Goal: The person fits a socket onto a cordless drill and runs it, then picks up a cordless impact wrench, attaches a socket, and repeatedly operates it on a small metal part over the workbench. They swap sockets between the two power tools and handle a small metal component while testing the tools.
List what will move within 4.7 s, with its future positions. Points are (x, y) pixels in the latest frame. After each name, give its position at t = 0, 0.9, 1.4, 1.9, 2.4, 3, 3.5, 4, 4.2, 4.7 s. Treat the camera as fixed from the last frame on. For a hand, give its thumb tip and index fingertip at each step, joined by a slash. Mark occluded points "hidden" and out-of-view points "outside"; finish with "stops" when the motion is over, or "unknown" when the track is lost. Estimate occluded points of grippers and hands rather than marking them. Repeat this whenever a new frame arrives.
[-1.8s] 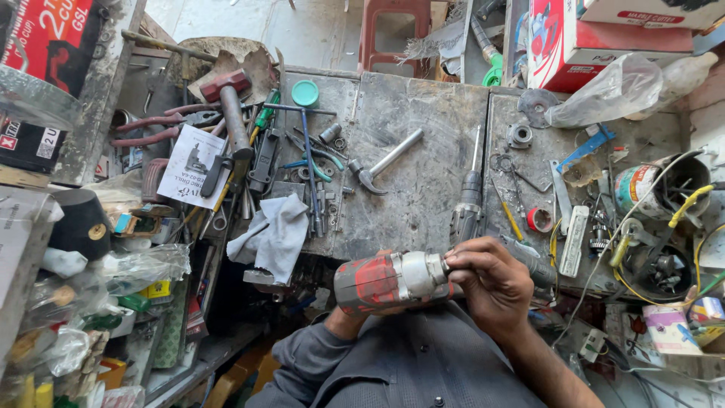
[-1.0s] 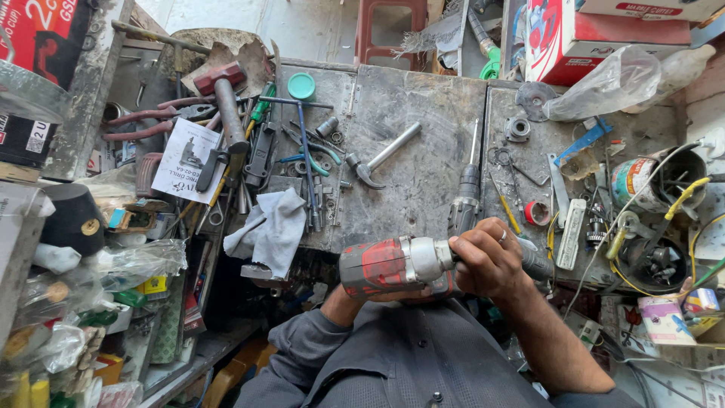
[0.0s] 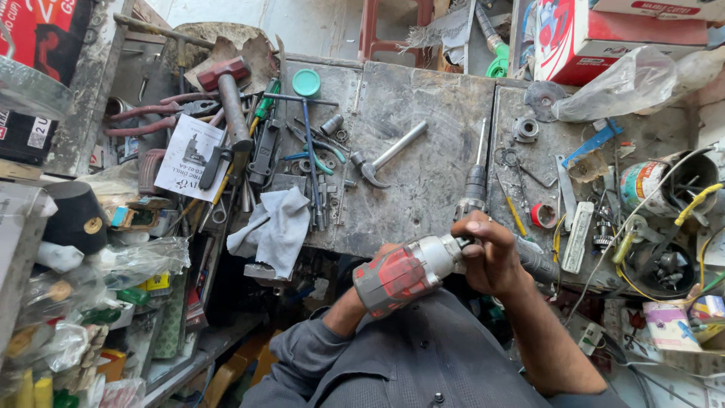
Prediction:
red and black cordless impact wrench: (402, 274) (347, 278) (304, 248) (328, 232) (357, 216) (384, 197) (380, 198) (378, 176) (389, 172) (419, 187)
left hand: (435, 282)/(439, 259) (382, 272)/(377, 241) (307, 280)/(355, 214) (319, 253)/(371, 225) (398, 221)/(399, 214) (419, 213)/(422, 210) (412, 221)/(418, 214) (410, 190)/(405, 185) (423, 178)/(412, 179) (443, 199)/(433, 201)
right hand: (471, 249)/(475, 228) (313, 226)/(286, 215) (439, 206)/(402, 184) (461, 277)/(449, 224) (475, 252)/(458, 212) (470, 266)/(464, 215) (458, 273)/(459, 221) (423, 269)/(451, 226) (423, 275)/(456, 232) (548, 171)/(611, 137)

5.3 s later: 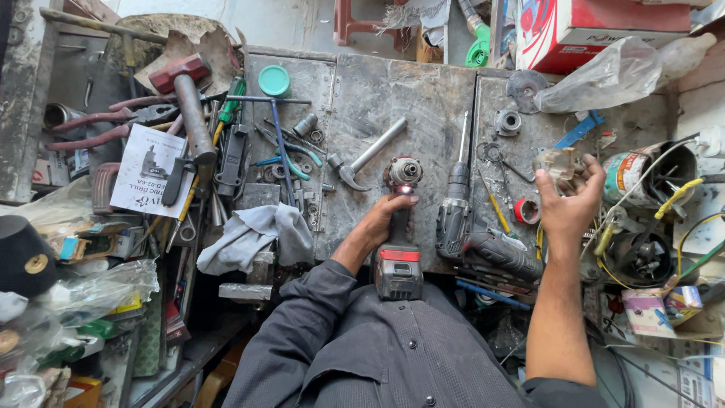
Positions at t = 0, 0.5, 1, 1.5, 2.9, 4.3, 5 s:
red and black cordless impact wrench: (401, 190) (388, 181) (396, 188) (388, 190) (402, 194) (364, 225) (382, 234)
yellowed translucent plastic nose cover: (561, 167) (500, 207) (497, 215) (505, 219) (489, 225) (512, 228) (528, 240)
left hand: (420, 193)/(419, 198) (367, 193)/(428, 187) (371, 212)/(450, 192) (356, 218)/(424, 219) (371, 197)/(426, 208) (364, 249)/(386, 222) (382, 256)/(408, 232)
right hand: (537, 165)/(587, 145) (492, 228)/(528, 197) (494, 241)/(525, 207) (497, 249)/(532, 209) (493, 246)/(511, 203) (551, 242)/(536, 211) (577, 254)/(552, 227)

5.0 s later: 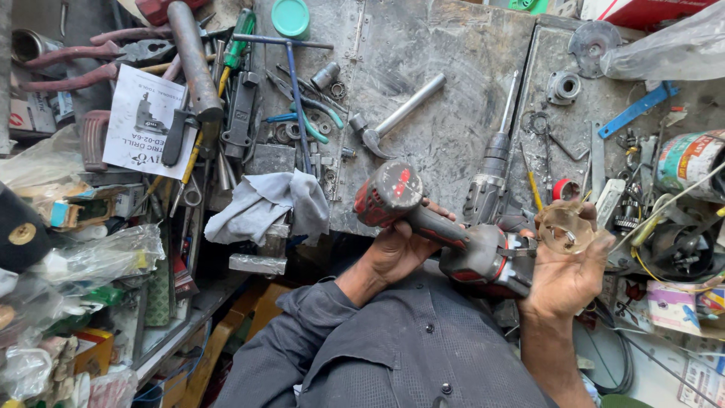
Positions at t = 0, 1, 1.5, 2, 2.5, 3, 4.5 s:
red and black cordless impact wrench: (400, 204) (382, 175) (396, 153) (433, 144) (433, 150) (468, 150) (461, 159)
yellowed translucent plastic nose cover: (564, 227) (516, 201) (500, 197) (495, 207) (482, 211) (504, 184) (485, 178)
left hand: (399, 228)/(428, 203) (398, 201)/(411, 174) (416, 175)/(417, 167) (441, 182)/(402, 128) (452, 179)/(402, 141) (461, 176)/(433, 135) (466, 187)/(422, 138)
right hand: (611, 242)/(585, 209) (552, 201)/(531, 182) (536, 194)/(512, 172) (510, 228)/(505, 176) (450, 234)/(499, 184) (477, 203)/(510, 168) (450, 207)/(519, 160)

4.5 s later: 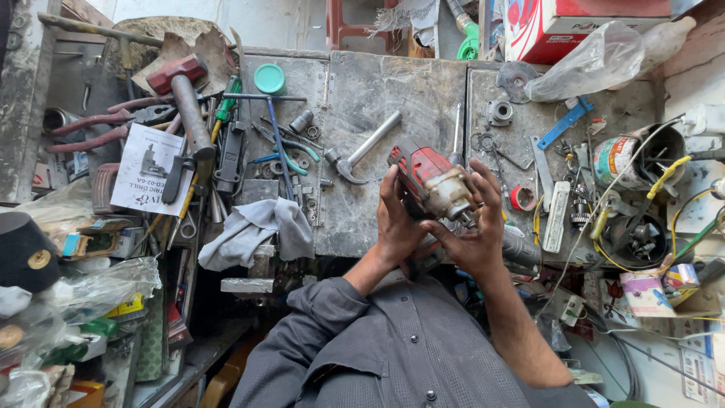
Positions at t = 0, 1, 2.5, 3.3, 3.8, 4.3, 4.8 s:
red and black cordless impact wrench: (428, 181) (409, 202) (411, 186) (422, 182) stops
yellowed translucent plastic nose cover: (450, 194) (419, 228) (426, 198) (442, 191) stops
left hand: (440, 209)/(392, 167) (410, 247)/(378, 170) (410, 214)/(377, 154) (442, 220)/(383, 160) (441, 206)/(380, 157) stops
right hand: (425, 224)/(474, 174) (409, 246)/(441, 203) (451, 230)/(459, 198) (452, 218)/(472, 197) (455, 214)/(473, 197) stops

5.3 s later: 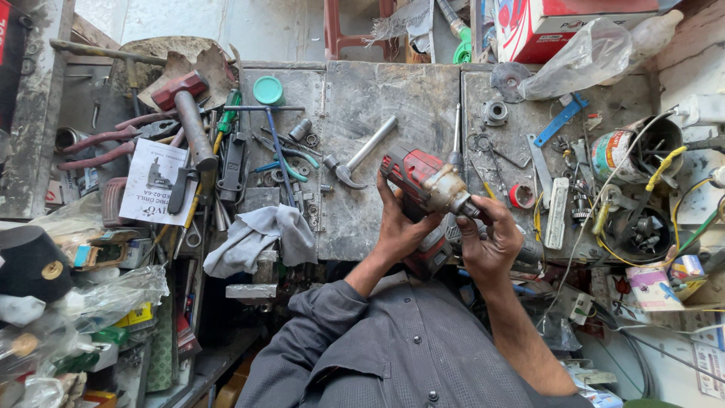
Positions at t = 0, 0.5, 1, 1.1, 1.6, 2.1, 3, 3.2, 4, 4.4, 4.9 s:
red and black cordless impact wrench: (424, 181) (424, 186) (425, 185) (426, 186) (428, 185) (428, 186) (428, 184) (427, 186) (457, 187) (430, 195) (476, 207)
yellowed translucent plastic nose cover: (446, 190) (446, 194) (448, 193) (449, 193) (452, 193) (449, 194) (451, 192) (448, 194) (496, 169) (473, 180) (444, 194)
left hand: (441, 214)/(378, 166) (443, 215)/(384, 167) (443, 215)/(379, 168) (442, 213)/(379, 167) (443, 213)/(380, 167) (444, 214)/(381, 167) (443, 212)/(381, 166) (446, 215)/(384, 166) (428, 244)/(399, 175) (392, 153)/(425, 136) (453, 216)/(419, 163)
right hand: (460, 217)/(475, 199) (457, 218)/(475, 203) (458, 218)/(476, 202) (458, 218)/(476, 200) (449, 220)/(479, 194) (460, 222)/(481, 203) (461, 219)/(480, 203) (459, 220)/(479, 204) (471, 201)/(444, 188) (442, 200)/(397, 199) (430, 224)/(423, 184)

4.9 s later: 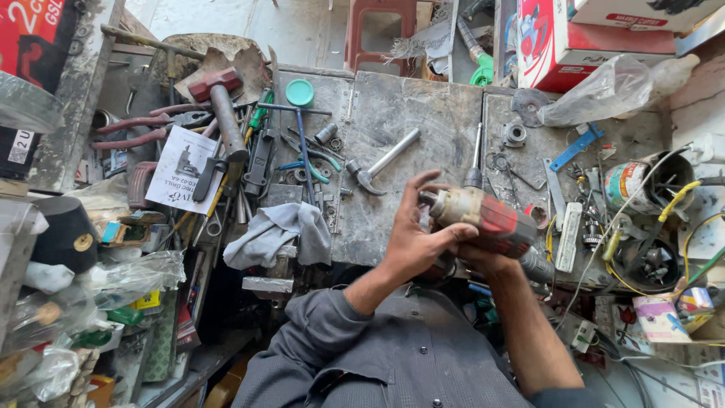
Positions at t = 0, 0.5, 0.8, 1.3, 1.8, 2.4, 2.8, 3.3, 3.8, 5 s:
red and black cordless impact wrench: (489, 224) (500, 268) (504, 275) (509, 279) (508, 282) (504, 284) (504, 284) (498, 289) (506, 265) (489, 247)
yellowed translucent plastic nose cover: (459, 209) (476, 247) (482, 257) (484, 263) (484, 266) (478, 268) (477, 268) (472, 271) (478, 251) (461, 233)
left hand: (468, 230)/(438, 176) (459, 224)/(473, 221) (471, 237)/(473, 217) (493, 275)/(473, 207) (492, 280)/(474, 212) (451, 248)/(479, 238) (446, 242)/(480, 239) (465, 287)/(476, 242) (473, 280)/(480, 224) (458, 256)/(467, 208)
right hand: (441, 237)/(436, 198) (442, 272)/(460, 231) (444, 275)/(462, 237) (449, 283)/(467, 246) (449, 284)/(466, 250) (444, 284)/(461, 250) (442, 284)/(458, 250) (442, 289)/(457, 255) (445, 280)/(442, 242) (440, 262)/(439, 235)

